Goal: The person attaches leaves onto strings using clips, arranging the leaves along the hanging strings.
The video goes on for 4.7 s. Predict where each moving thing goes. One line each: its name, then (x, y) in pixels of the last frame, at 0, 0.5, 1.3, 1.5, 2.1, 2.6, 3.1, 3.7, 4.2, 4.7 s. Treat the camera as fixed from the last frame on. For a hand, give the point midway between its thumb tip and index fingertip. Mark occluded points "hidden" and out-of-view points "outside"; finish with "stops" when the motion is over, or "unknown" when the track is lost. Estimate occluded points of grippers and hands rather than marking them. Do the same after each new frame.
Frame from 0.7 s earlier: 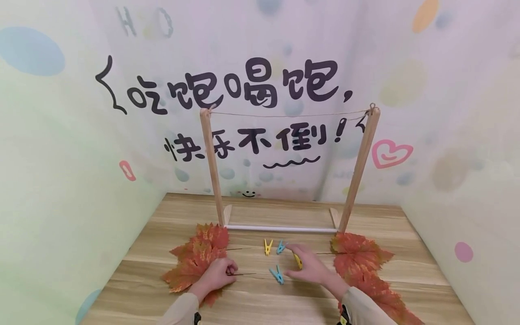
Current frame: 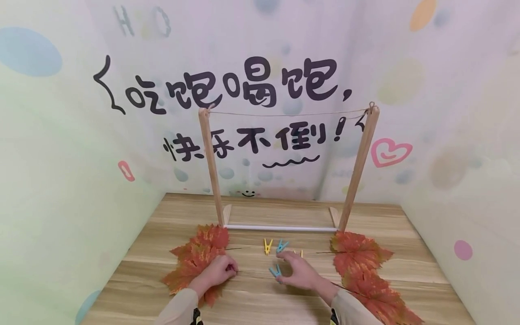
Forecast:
red-orange maple leaf: (193, 282) (199, 278) (205, 268) (207, 259) (213, 234) (227, 211) (229, 196) (231, 178) (234, 176) (234, 175)
blue clothespin: (276, 273) (276, 270) (278, 269) (279, 266) (281, 248) (283, 234) (284, 216) (282, 201) (277, 187) (269, 157)
left hand: (236, 271) (235, 259) (232, 238) (230, 229) (230, 202) (231, 181) (231, 164) (227, 142) (229, 136) (229, 135)
right hand: (275, 266) (272, 267) (273, 270) (275, 267) (279, 247) (282, 231) (285, 213) (283, 198) (278, 184) (271, 153)

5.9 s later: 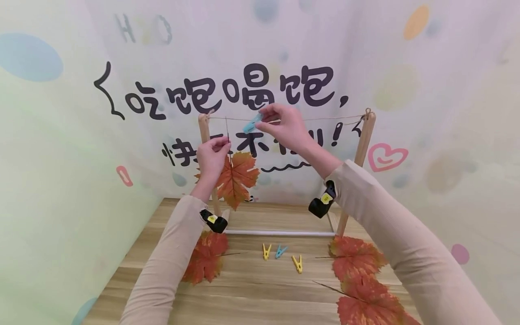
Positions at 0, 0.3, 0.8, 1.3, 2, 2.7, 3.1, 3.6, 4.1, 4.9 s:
blue clothespin: (252, 124) (245, 118) (238, 114) (237, 112) (233, 115) stops
left hand: (229, 140) (231, 139) (230, 139) (230, 137) (230, 138) (231, 140) (225, 140) (223, 148) (221, 180) (229, 230)
right hand: (257, 120) (250, 117) (242, 110) (242, 108) (238, 110) (245, 110) (255, 124) (273, 147) (286, 186) (297, 235)

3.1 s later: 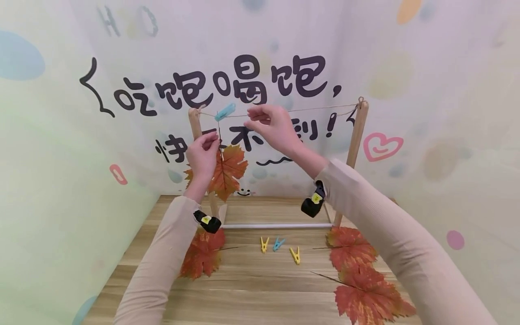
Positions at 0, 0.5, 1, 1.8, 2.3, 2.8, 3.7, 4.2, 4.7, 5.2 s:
red-orange maple leaf: (201, 253) (201, 253) (201, 253) (201, 253) (201, 253) (199, 249) (207, 252) (215, 246) (223, 249) (229, 248)
left hand: (217, 135) (214, 144) (215, 175) (225, 226) (233, 243) (235, 248) (236, 234) (237, 229) (241, 230) (243, 227)
right hand: (245, 118) (265, 141) (280, 180) (293, 228) (291, 242) (291, 250) (291, 250) (291, 251) (290, 260) (283, 258)

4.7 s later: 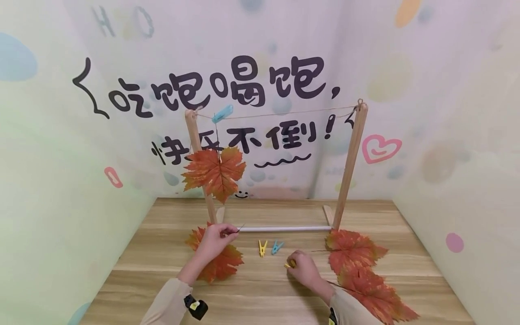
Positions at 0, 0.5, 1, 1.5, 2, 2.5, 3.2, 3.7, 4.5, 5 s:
red-orange maple leaf: (217, 256) (223, 256) (233, 244) (241, 228) (244, 212) (246, 197) (247, 177) (248, 172) (250, 170) (252, 169)
yellow clothespin: (290, 264) (284, 264) (285, 258) (288, 247) (288, 231) (289, 220) (288, 211) (289, 200) (279, 144) (274, 104)
left hand: (238, 234) (239, 232) (243, 217) (249, 202) (250, 184) (249, 165) (247, 140) (248, 133) stops
right hand: (288, 266) (281, 264) (282, 256) (286, 246) (289, 230) (290, 217) (288, 210) (289, 198) (280, 141) (276, 101)

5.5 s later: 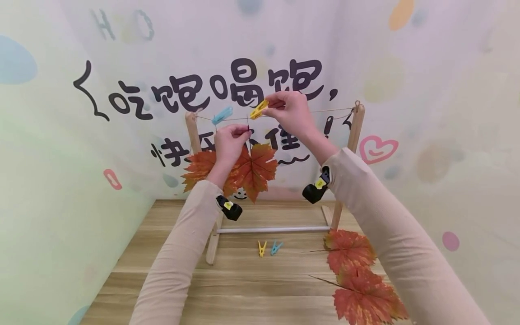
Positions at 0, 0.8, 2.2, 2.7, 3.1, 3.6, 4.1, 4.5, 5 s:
left hand: (249, 129) (248, 129) (250, 132) (244, 139) (249, 169) (256, 207) (263, 221) (261, 227) (263, 230)
right hand: (262, 108) (258, 109) (259, 108) (260, 143) (283, 193) (304, 239) (313, 262) (319, 271) (319, 280)

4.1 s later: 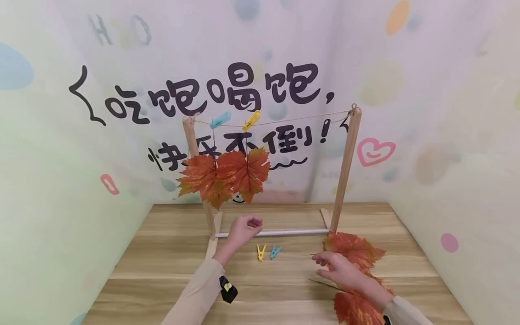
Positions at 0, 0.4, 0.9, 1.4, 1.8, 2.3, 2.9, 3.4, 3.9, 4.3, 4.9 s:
red-orange maple leaf: (361, 302) (361, 302) (365, 297) (365, 294) (360, 291) (354, 289) (352, 293) (348, 295) (341, 288) (334, 274) (326, 257)
blue clothespin: (275, 252) (275, 252) (275, 252) (275, 252) (275, 252) (275, 247) (278, 254) (275, 260) (273, 264) (271, 262) (262, 250)
left hand: (261, 225) (259, 230) (261, 234) (272, 237) (274, 241) (279, 243) (277, 255) (276, 258) (276, 258) (275, 255) (265, 244)
right hand: (312, 265) (318, 274) (318, 283) (318, 278) (316, 266) (314, 260) (313, 265) (309, 264) (304, 250) (299, 236) (296, 215)

